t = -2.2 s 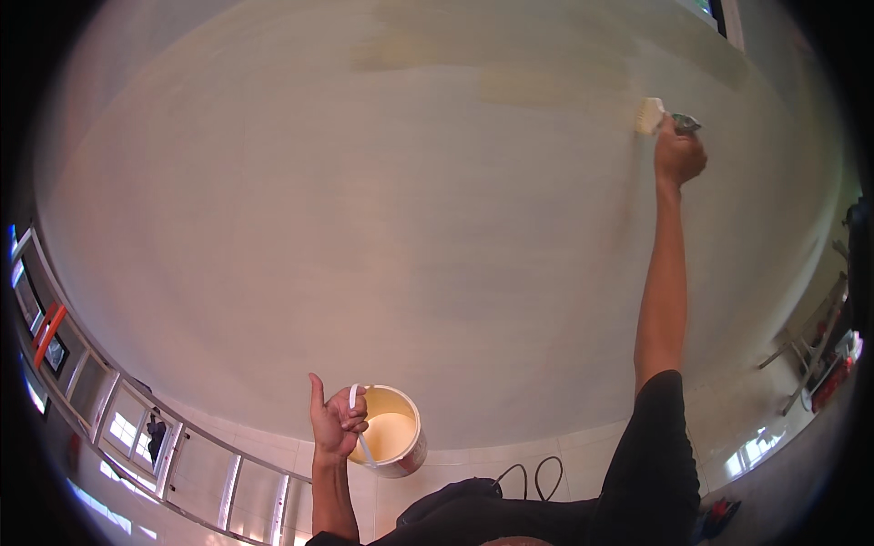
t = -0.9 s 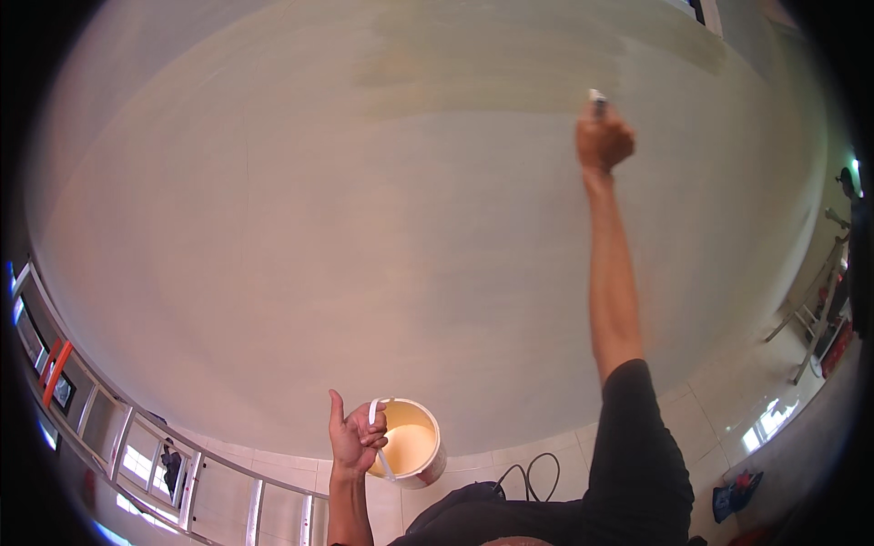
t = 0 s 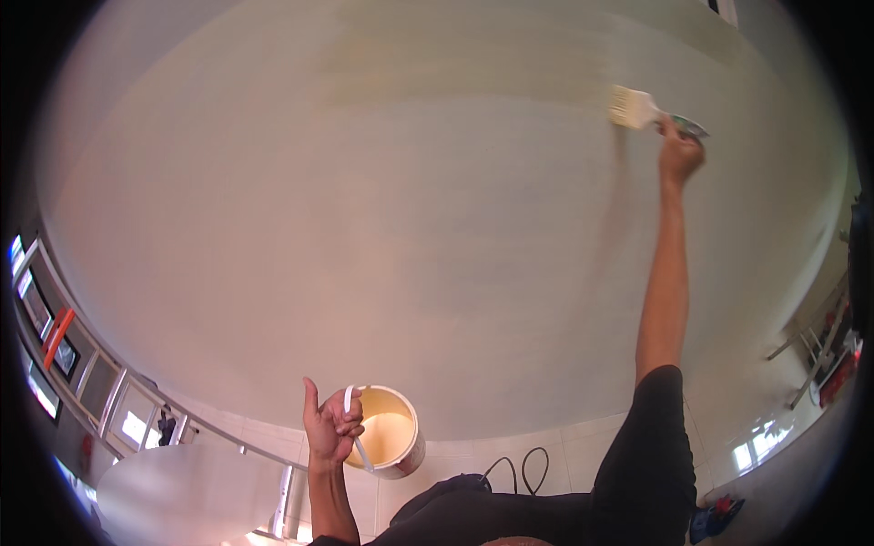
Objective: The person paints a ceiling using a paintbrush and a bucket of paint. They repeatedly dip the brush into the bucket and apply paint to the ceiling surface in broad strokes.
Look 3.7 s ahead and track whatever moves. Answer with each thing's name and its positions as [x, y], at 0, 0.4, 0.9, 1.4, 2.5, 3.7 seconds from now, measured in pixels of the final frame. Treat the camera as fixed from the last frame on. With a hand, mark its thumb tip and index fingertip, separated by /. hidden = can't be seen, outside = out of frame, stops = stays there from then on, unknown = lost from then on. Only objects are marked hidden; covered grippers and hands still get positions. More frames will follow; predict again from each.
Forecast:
wide paintbrush with green handle: [654, 116] [591, 234] [403, 412] [415, 421] [409, 426] [421, 404]
left hand: [299, 378]/[359, 395] [305, 370]/[368, 390] [310, 359]/[376, 394] [324, 355]/[396, 394] [332, 355]/[394, 391] [335, 361]/[399, 395]
right hand: [666, 115]/[665, 121] [617, 234]/[613, 230] [413, 413]/[418, 406] [415, 429]/[422, 421] [410, 427]/[413, 420] [427, 412]/[421, 401]

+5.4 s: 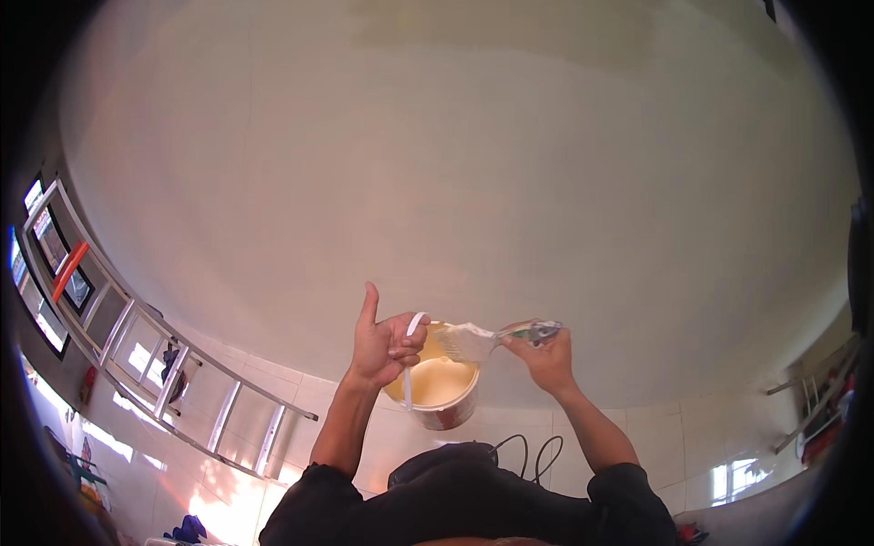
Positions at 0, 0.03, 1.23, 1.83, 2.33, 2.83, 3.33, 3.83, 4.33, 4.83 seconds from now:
wide paintbrush with green handle: [494, 339] [504, 329] [559, 45] [658, 86] [622, 69] [541, 66] [748, 208] [469, 337] [440, 371] [450, 359]
paint bucket with white handle: [434, 377] [435, 375] [423, 372] [429, 380] [435, 374] [425, 376] [428, 363] [413, 369] [405, 379] [412, 374]
left hand: [367, 282]/[433, 322] [361, 283]/[428, 322] [336, 292]/[406, 328] [334, 287]/[404, 327] [342, 286]/[411, 326] [338, 289]/[404, 328] [351, 283]/[419, 320] [353, 281]/[423, 324] [367, 283]/[428, 335] [377, 277]/[441, 329]
right hand: [505, 336]/[504, 331] [520, 325]/[518, 321] [549, 54]/[555, 58] [669, 90]/[671, 99] [613, 75]/[622, 76] [553, 70]/[559, 76] [752, 215]/[750, 214] [483, 334]/[483, 329] [438, 375]/[440, 371] [449, 368]/[452, 361]

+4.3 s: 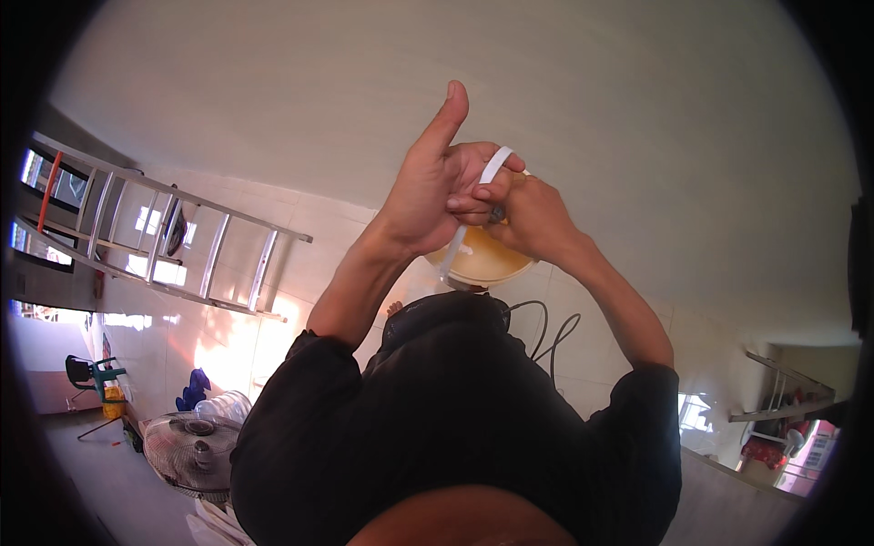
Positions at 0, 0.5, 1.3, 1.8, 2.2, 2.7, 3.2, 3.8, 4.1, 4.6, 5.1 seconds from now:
wide paintbrush with green handle: [497, 214] [516, 203] [502, 224] [521, 184] [544, 178] [497, 220] [515, 181] [487, 224] [507, 189] [493, 216] [508, 193]
paint bucket with white handle: [479, 239] [489, 231] [496, 244] [500, 236] [508, 210] [487, 234] [490, 207] [482, 227] [474, 214] stops
left hand: [437, 82]/[518, 175] [454, 76]/[536, 170] [434, 74]/[533, 169] [440, 76]/[529, 171] [448, 77]/[533, 172] [443, 75]/[527, 165] [431, 102]/[511, 172] [411, 107]/[498, 174] [414, 109]/[501, 169] [432, 113]/[502, 173] [427, 110]/[498, 171]
right hand: [493, 219]/[496, 215] [513, 215]/[516, 206] [504, 229]/[509, 219] [524, 199]/[532, 186] [544, 189]/[553, 181] [499, 224]/[502, 219] [515, 193]/[520, 178] [490, 226]/[492, 220] [507, 199]/[511, 188] [496, 218]/[501, 215] [507, 201]/[510, 188]

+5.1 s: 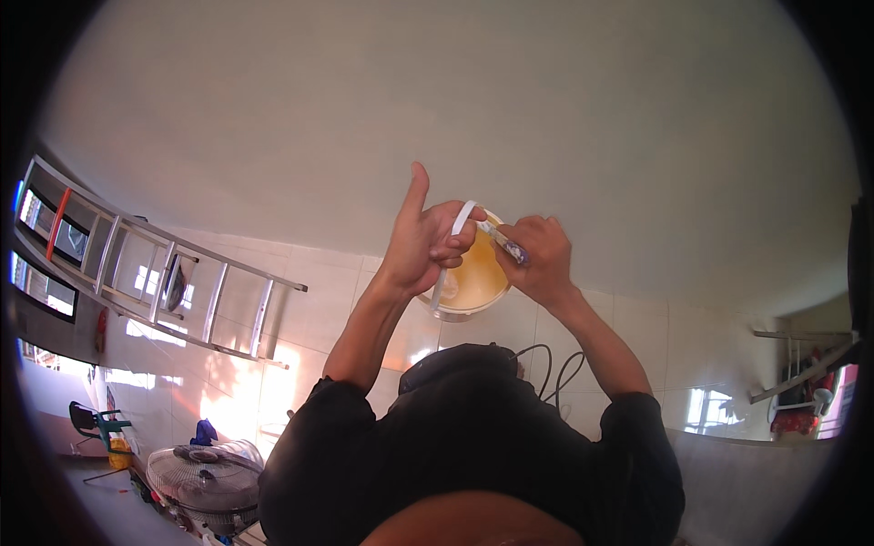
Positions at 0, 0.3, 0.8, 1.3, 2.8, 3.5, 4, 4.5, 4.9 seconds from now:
wide paintbrush with green handle: [500, 239] [484, 260] [499, 233] hidden hidden hidden hidden hidden [805, 73]
paint bucket with white handle: [464, 266] [464, 269] [469, 282] [476, 282] [491, 283] [505, 283] [494, 282] [505, 287] [485, 284]
left hand: [403, 164]/[485, 221] [391, 165]/[483, 212] [381, 175]/[474, 218] [359, 181]/[467, 219] [336, 198]/[452, 217] [344, 196]/[456, 219] [344, 192]/[457, 218] [350, 194]/[462, 217] [372, 177]/[482, 213]
right hand: [500, 247]/[502, 234] [489, 266]/[494, 254] [508, 241]/[512, 232] unknown

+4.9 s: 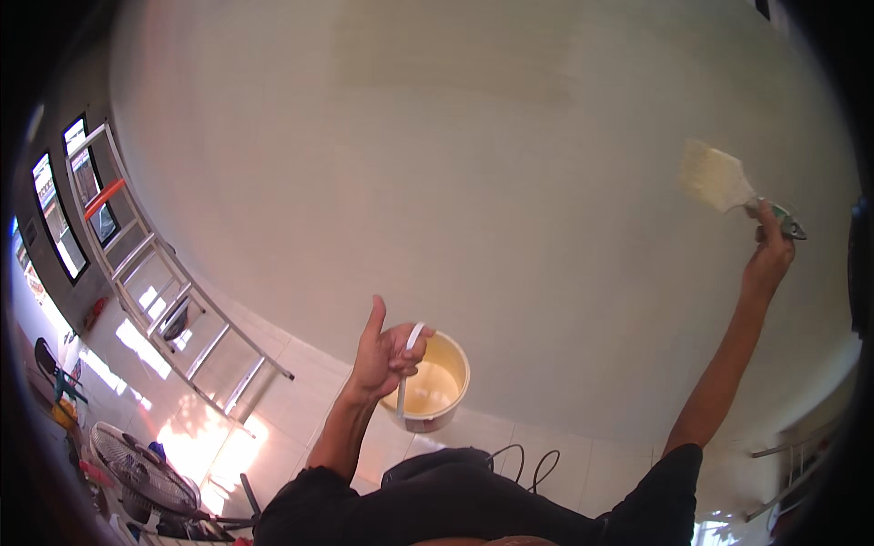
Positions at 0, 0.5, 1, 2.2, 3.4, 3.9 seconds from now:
wide paintbrush with green handle: [744, 195] [471, 365] [449, 374] [463, 369] [451, 376] [574, 285]
left hand: [369, 295]/[435, 335] [392, 280]/[445, 341] [401, 283]/[451, 345] [407, 290]/[456, 352] [398, 287]/[448, 342] [369, 289]/[429, 338]
right hand: [766, 211]/[763, 206] [475, 369]/[482, 363] [444, 382]/[447, 378] [460, 373]/[459, 362] [454, 383]/[460, 373] [597, 291]/[596, 289]

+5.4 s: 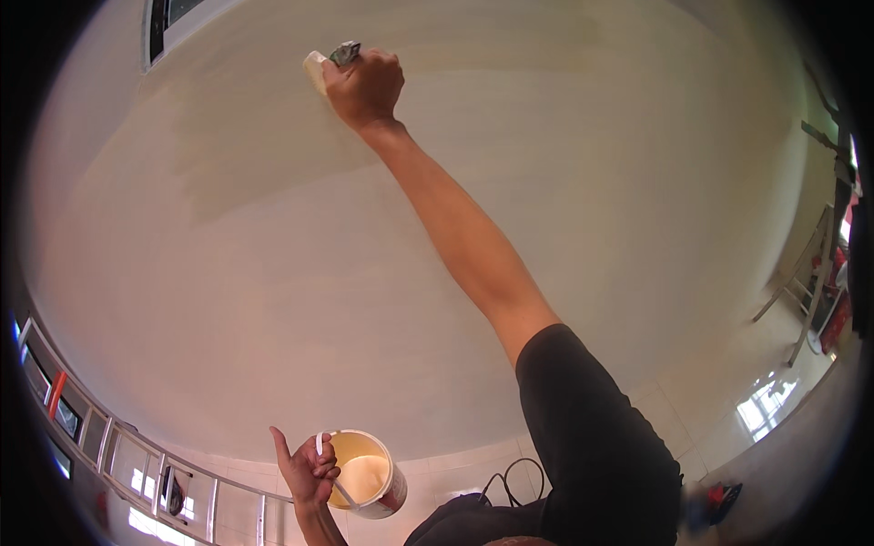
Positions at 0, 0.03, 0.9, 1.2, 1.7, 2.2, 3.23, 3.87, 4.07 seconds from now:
wide paintbrush with green handle: [330, 64] [347, 57] [459, 34] [311, 65] [639, 55] [488, 284] hidden [400, 436] [400, 438]
left hand: [267, 425]/[328, 440] [266, 424]/[328, 439] [283, 421]/[349, 434] [276, 421]/[341, 438] [280, 425]/[349, 434] [284, 414]/[358, 432] [297, 403]/[371, 432] stops
right hand: [325, 64]/[342, 69] [345, 56]/[363, 64] [455, 41]/[462, 29] [306, 65]/[324, 72] [644, 50]/[652, 62] [513, 266]/[508, 261] [400, 454]/[404, 451] [403, 441]/[393, 431] [404, 442]/[395, 433]

